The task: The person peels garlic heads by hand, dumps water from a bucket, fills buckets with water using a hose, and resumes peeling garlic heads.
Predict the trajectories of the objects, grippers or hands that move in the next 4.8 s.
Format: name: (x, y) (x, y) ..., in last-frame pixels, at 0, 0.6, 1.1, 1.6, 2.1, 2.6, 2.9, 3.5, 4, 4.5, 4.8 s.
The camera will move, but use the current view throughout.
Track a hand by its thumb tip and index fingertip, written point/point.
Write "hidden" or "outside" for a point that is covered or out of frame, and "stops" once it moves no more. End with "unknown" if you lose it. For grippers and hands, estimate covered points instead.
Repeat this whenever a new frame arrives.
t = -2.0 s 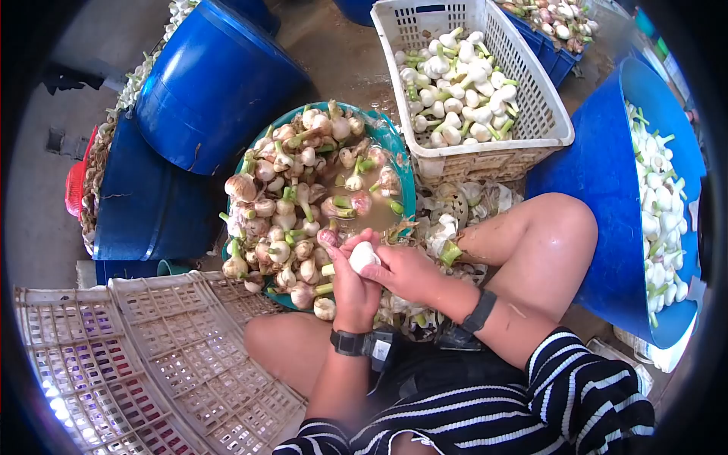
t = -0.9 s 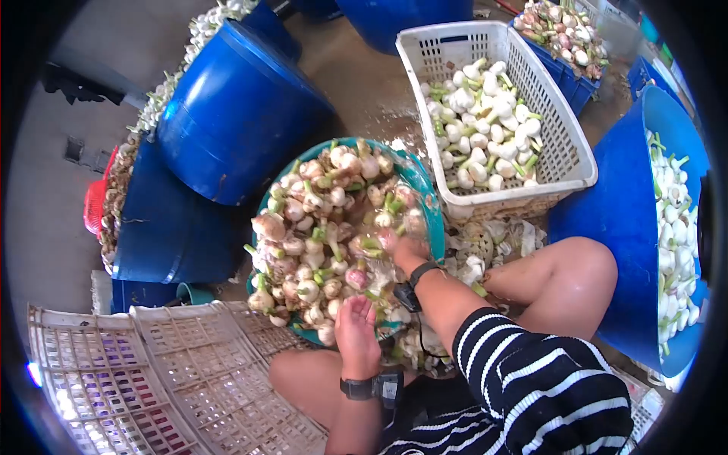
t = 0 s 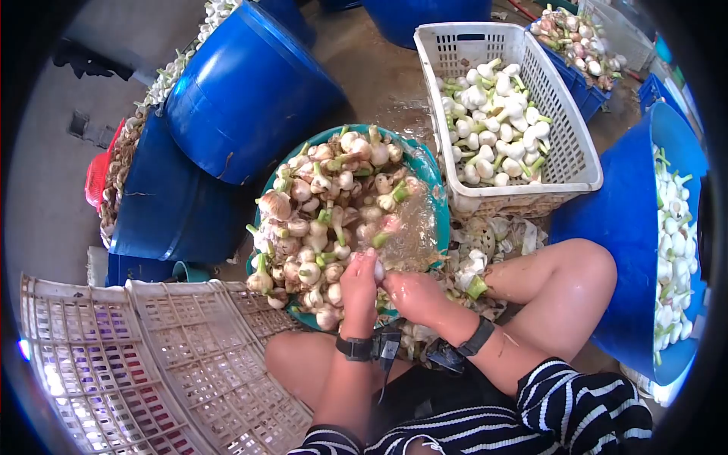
garlic head: (377, 271) (398, 292) (364, 285) (386, 297) (392, 298) (413, 289) (651, 253) hidden hidden hidden hidden
garlic head: hidden hidden hidden hidden hidden hidden hidden (371, 280) (386, 305) (352, 284) (364, 281)
left hand: (365, 250)/(377, 255) (399, 304)/(398, 277) (344, 288)/(353, 282) (361, 285)/(371, 285) (369, 282)/(387, 281) (361, 283)/(381, 285) (421, 327)/(417, 314) (358, 265)/(369, 264) (397, 313)/(389, 278) (328, 288)/(348, 279) (345, 278)/(362, 276)
right hand: (384, 282)/(390, 287) (402, 275)/(399, 280) (448, 275)/(447, 261) (423, 276)/(420, 276) (398, 274)/(394, 280) (428, 259)/(415, 266) (428, 183)/(412, 193) (382, 291)/(389, 295) (398, 279)/(396, 287) (479, 260)/(461, 256) (425, 287)/(421, 276)

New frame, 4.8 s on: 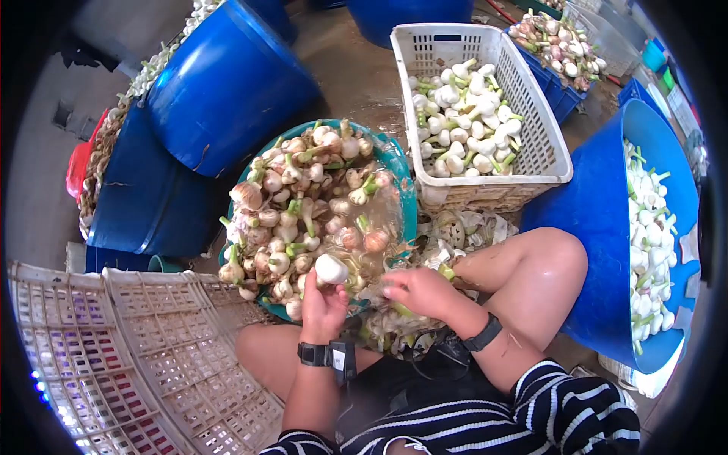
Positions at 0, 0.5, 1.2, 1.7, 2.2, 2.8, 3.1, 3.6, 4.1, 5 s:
garlic head: (331, 268) (463, 164) hidden hidden hidden hidden hidden hidden hidden hidden
garlic head: (375, 240) (375, 240) (379, 234) (364, 237) (330, 272) (360, 280) (377, 268) (336, 276) (347, 295) (403, 278)
left hand: (312, 265)/(329, 263) (378, 285)/(382, 287) (375, 229)/(377, 216) (377, 225)/(376, 218) (321, 259)/(342, 259) (370, 299)/(359, 258) (351, 286)/(355, 267) (311, 273)/(327, 268) (329, 283)/(343, 283) (346, 257)/(352, 265)
right hand: (389, 273)/(387, 263) (498, 166)/(465, 163) (428, 233)/(430, 233) (544, 187)/(513, 176) (357, 289)/(365, 288) (366, 257)/(365, 258) (377, 244)/(361, 247) (516, 195)/(488, 196) (349, 304)/(361, 318) (405, 240)/(381, 254)

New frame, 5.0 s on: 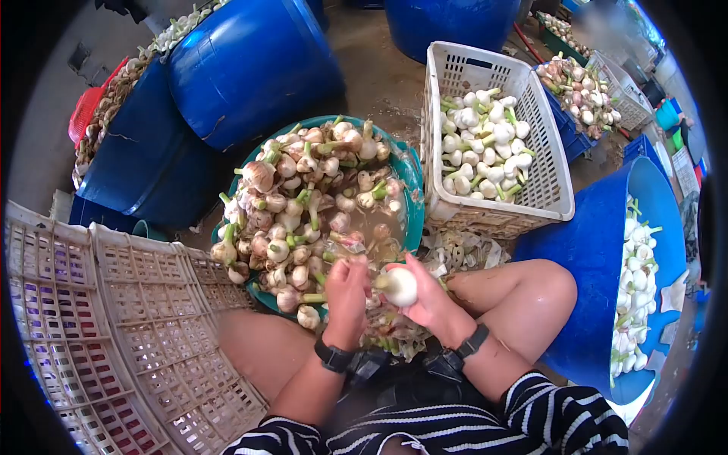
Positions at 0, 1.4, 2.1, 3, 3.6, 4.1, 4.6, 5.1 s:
garlic head: hidden (366, 284) (348, 268) (358, 276) (355, 283) (336, 271) (493, 141) hidden
left hand: (360, 256)/(364, 265) (367, 263)/(376, 259) (327, 267)/(335, 264) (355, 281)/(345, 273) (335, 282)/(329, 274) (311, 265)/(312, 264) (298, 270)/(318, 268) (307, 249)/(328, 238)
right hand: (417, 249)/(388, 258) (380, 281)/(377, 281) (434, 292)/(423, 282) (394, 275)/(391, 274) (404, 282)/(403, 291) (420, 293)/(422, 279) (442, 171)/(411, 166) (337, 227)/(334, 226)

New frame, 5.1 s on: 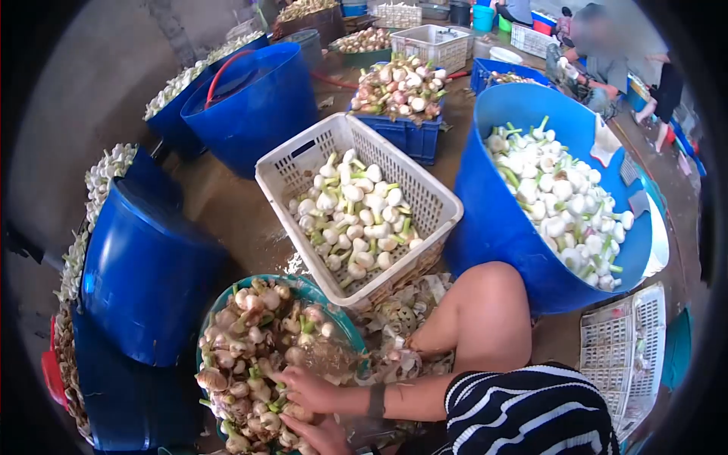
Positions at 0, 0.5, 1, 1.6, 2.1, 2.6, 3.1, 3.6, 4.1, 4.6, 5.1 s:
garlic head: hidden (331, 428) (341, 418) (309, 418) (324, 190) hidden hidden hidden hidden hidden hidden
garlic head: hidden hidden hidden hidden hidden (287, 386) (232, 363) hidden hidden hidden hidden
left hand: (281, 415)/(291, 394) (317, 423)/(321, 415) (340, 430)/(332, 419) (279, 417)/(296, 408) (292, 396)/(296, 392) (277, 377)/(287, 378) (242, 363)/(252, 361) (38, 344)/(52, 326) unknown
right hand: (288, 385)/(287, 384) (339, 413)/(345, 409) (330, 395)/(335, 402) (363, 393)/(362, 370) (329, 343)/(324, 340) (298, 382)/(298, 380) (213, 340)/(231, 343) unknown

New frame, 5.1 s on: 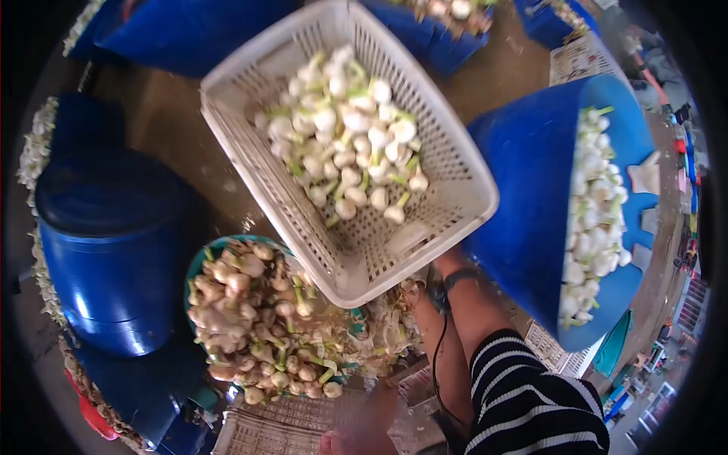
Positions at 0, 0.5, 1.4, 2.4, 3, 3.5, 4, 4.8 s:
large blue bucket with yellow paint marks: (116, 248) (116, 248) (116, 248) (114, 242) (122, 240) (121, 200) (131, 192) (173, 230)
left hand: (337, 437)/(342, 433) (381, 374)/(356, 350) unknown
right hand: (427, 230)/(436, 212) (442, 329)/(439, 323) unknown

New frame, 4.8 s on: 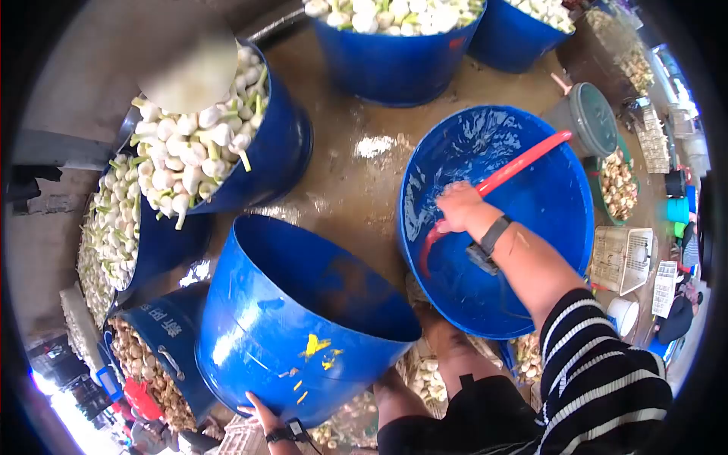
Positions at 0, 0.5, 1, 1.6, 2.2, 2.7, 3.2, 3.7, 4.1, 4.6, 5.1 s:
large blue bucket with yellow paint marks: (301, 321) (303, 325) (295, 330) (300, 338) (298, 335) (290, 341) (296, 336) (301, 316) (302, 330) (301, 333) (309, 310)
red hose: (503, 174) (524, 218) (427, 243) (387, 292) (421, 281) (376, 345) (359, 332) (450, 232) (470, 217) (465, 211) (485, 252)
left hand: (246, 391)/(240, 405) (248, 404)/(247, 411) (251, 414)/(250, 420) (274, 437)/(281, 425) (269, 433)/(272, 423) (268, 430)/(272, 419) (270, 429)/(272, 434) (247, 403)/(250, 402) (262, 439)/(263, 435) stops
right hand: (444, 221)/(446, 204) (579, 196)/(589, 194) (460, 240)/(476, 223) (388, 284)/(386, 275) (370, 302)/(361, 296) (359, 343)/(351, 336) (335, 334)/(333, 320) (383, 289)/(378, 281) (411, 268)/(404, 264) (405, 266)/(399, 261) (420, 321)/(412, 310)

